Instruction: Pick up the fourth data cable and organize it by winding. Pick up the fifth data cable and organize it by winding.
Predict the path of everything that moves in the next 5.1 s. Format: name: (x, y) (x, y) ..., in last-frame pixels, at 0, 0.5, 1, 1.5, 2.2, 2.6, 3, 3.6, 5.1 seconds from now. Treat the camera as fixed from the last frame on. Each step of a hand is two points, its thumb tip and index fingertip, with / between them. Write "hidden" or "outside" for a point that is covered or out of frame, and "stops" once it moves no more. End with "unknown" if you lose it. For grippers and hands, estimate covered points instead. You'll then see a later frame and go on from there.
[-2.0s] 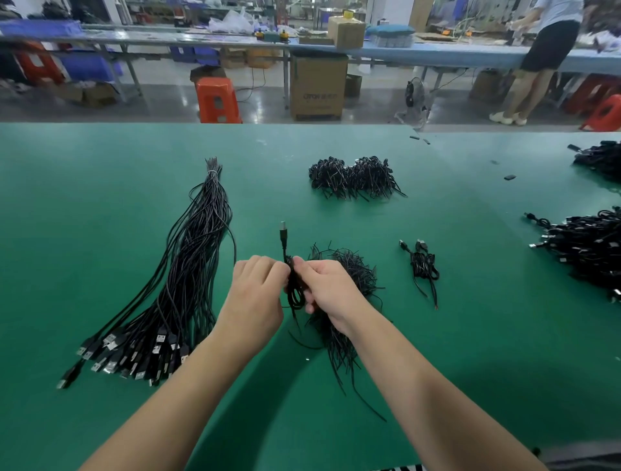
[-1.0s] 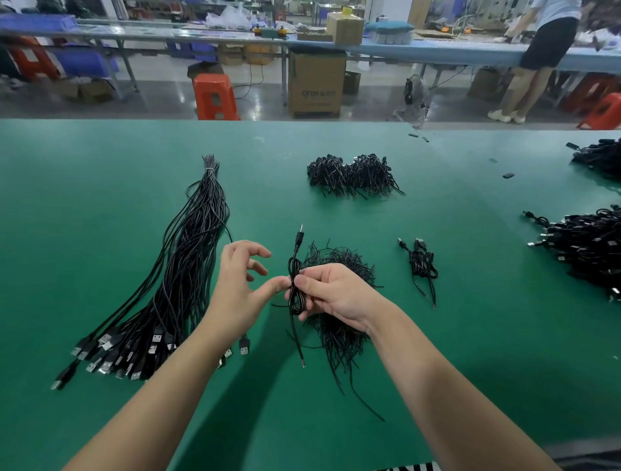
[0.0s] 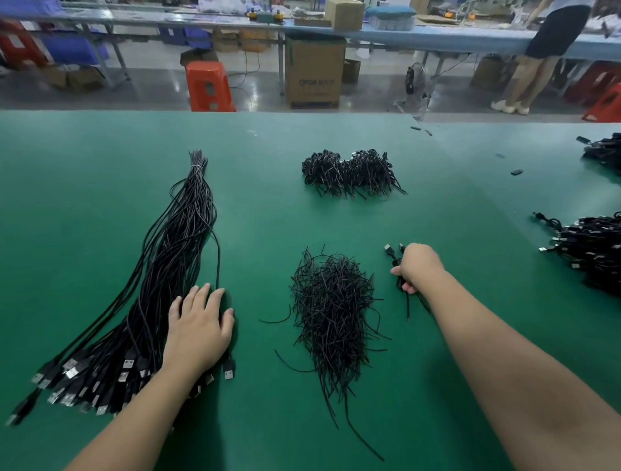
black USB data cable: (403, 276) (415, 273) stops
black USB data cable: (218, 264) (218, 264) (218, 264) (217, 274) (197, 274) (233, 297) (259, 342) (254, 343) (237, 281)
left hand: (228, 310)/(218, 289) (226, 310)/(217, 291) (215, 311)/(227, 293) (222, 310)/(229, 297) (221, 305)/(221, 285) (245, 299)/(224, 325) (290, 289)/(281, 266) (278, 267)/(273, 291) (231, 269)/(253, 283)
right hand: (394, 272)/(409, 273) (402, 269)/(422, 270) (287, 273)/(296, 280) (247, 347)/(253, 342) (214, 328)/(221, 336) (296, 204)/(291, 211) (294, 240)/(282, 261) (300, 230)/(289, 248) (251, 281)/(254, 305)

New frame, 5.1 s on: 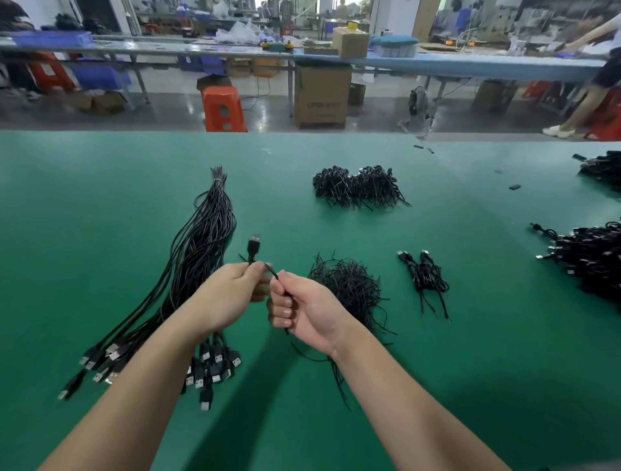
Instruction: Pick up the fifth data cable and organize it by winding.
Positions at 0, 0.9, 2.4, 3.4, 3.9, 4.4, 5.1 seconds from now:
black USB data cable: (264, 272) (268, 274) (256, 269) (277, 289) (278, 281) (277, 287) (289, 278)
left hand: (258, 263)/(276, 275) (262, 277)/(267, 290) (249, 230)/(267, 236) (283, 263)/(298, 289) (281, 266)/(275, 282) (277, 269)/(273, 280) (283, 265)/(285, 266)
right hand: (276, 272)/(280, 291) (284, 255)/(286, 274) (278, 286)/(275, 301) (263, 311)/(272, 296) (283, 288)/(290, 297) (274, 299)/(273, 293) (288, 280)/(289, 301)

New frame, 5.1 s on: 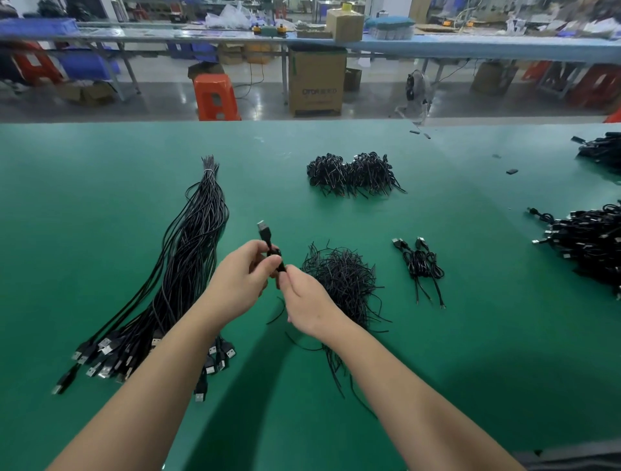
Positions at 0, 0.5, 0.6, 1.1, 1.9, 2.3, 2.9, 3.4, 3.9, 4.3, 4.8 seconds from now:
black USB data cable: (280, 268) (305, 274) (304, 273) (290, 280) (286, 280) (294, 274) (283, 291) (278, 289) (275, 290) (279, 291) (287, 285)
black twist tie: (278, 317) (282, 307) (285, 308) (257, 284) (276, 283) (291, 279) (283, 283) (276, 287) (275, 287) (278, 288) (281, 278)
left hand: (274, 255)/(276, 256) (283, 310)/(276, 312) (279, 311)/(272, 315) (256, 295)/(255, 295) (279, 280)/(285, 284) (275, 283)/(276, 286) (279, 273)/(281, 281) (270, 279)/(276, 284) (273, 275)/(274, 286) (275, 280)/(276, 283) (272, 279)/(269, 278)
right hand: (279, 270)/(281, 291) (302, 271)/(306, 293) (300, 271)/(307, 294) (287, 280)/(297, 302) (284, 280)/(274, 275) (294, 272)/(298, 291) (280, 285)/(279, 299) (273, 293)/(285, 307) (274, 294)/(282, 295) (279, 294)/(285, 295) (281, 277)/(269, 286)

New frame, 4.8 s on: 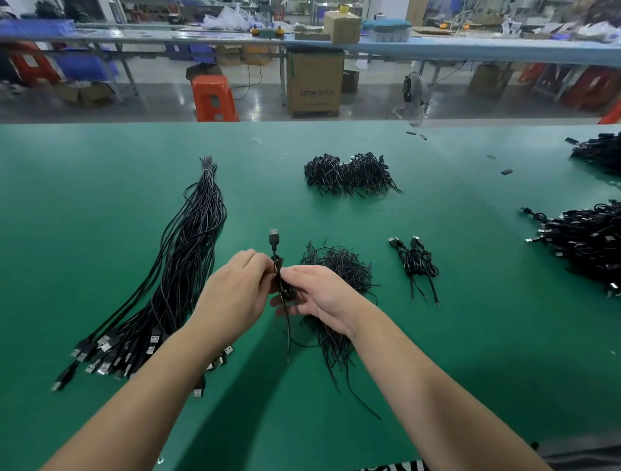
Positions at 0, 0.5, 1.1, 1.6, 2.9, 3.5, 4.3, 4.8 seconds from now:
black USB data cable: (283, 282) (283, 280) (285, 270) (289, 279) (282, 279) (282, 268) (280, 271) (286, 280)
right hand: (278, 274)/(266, 282) (276, 277)/(271, 279) (274, 277)/(272, 269) (281, 267)/(272, 260) (279, 271)/(276, 275) (276, 273)/(274, 271) (278, 264)/(273, 271) (277, 268)/(274, 290)

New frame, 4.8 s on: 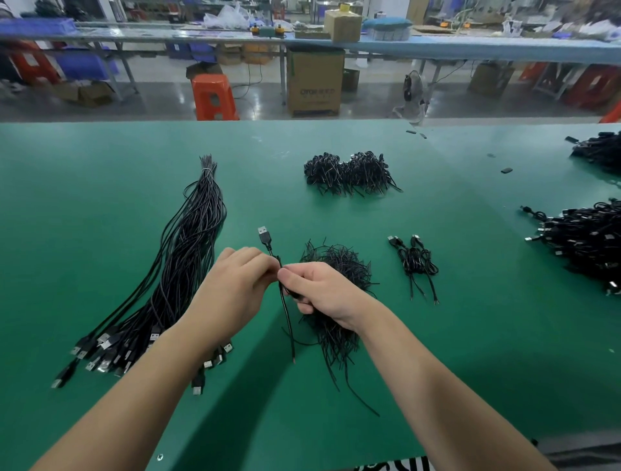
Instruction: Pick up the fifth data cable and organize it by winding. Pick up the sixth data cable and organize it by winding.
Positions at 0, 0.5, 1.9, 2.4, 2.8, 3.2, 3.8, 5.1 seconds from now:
black USB data cable: (285, 278) (287, 282) (426, 255) stops
black USB data cable: hidden hidden hidden hidden hidden (216, 267) (226, 274) (257, 269)
left hand: (273, 271)/(273, 272) (280, 282)/(257, 255) (236, 296)/(224, 278) (236, 294)/(224, 276) (215, 285)/(214, 270) (201, 294)/(214, 280) (206, 296)/(219, 281) (249, 284)/(244, 294)
right hand: (276, 266)/(273, 288) (283, 279)/(271, 282) (416, 250)/(434, 253) (412, 236)/(429, 238) (297, 249)/(295, 251) (228, 327)/(217, 310) (241, 318)/(232, 307) (326, 165)/(308, 211)

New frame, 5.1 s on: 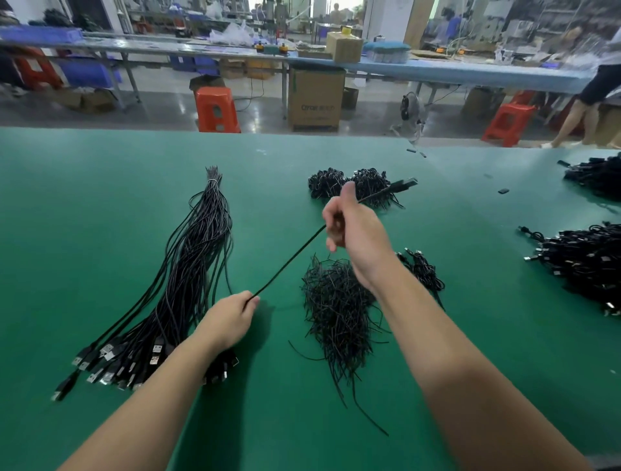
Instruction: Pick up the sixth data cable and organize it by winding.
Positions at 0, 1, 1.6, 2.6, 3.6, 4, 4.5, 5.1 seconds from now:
black USB data cable: (269, 283) (296, 330) (297, 331) (263, 279) (259, 278) (227, 269) (263, 294) (254, 276)
left hand: (256, 296)/(251, 307) (261, 229)/(289, 246) (266, 250)/(297, 260) (249, 260)/(273, 266) (240, 263)/(258, 268) (220, 221)/(244, 225) (259, 300)/(254, 317) (248, 249)/(270, 251)
right hand: (345, 184)/(325, 227) (264, 259)/(247, 280) (264, 266)/(267, 289) (267, 272)/(267, 289) (270, 279)/(274, 297) (278, 287)/(284, 303) (276, 286)/(281, 302) (268, 288)/(275, 308)

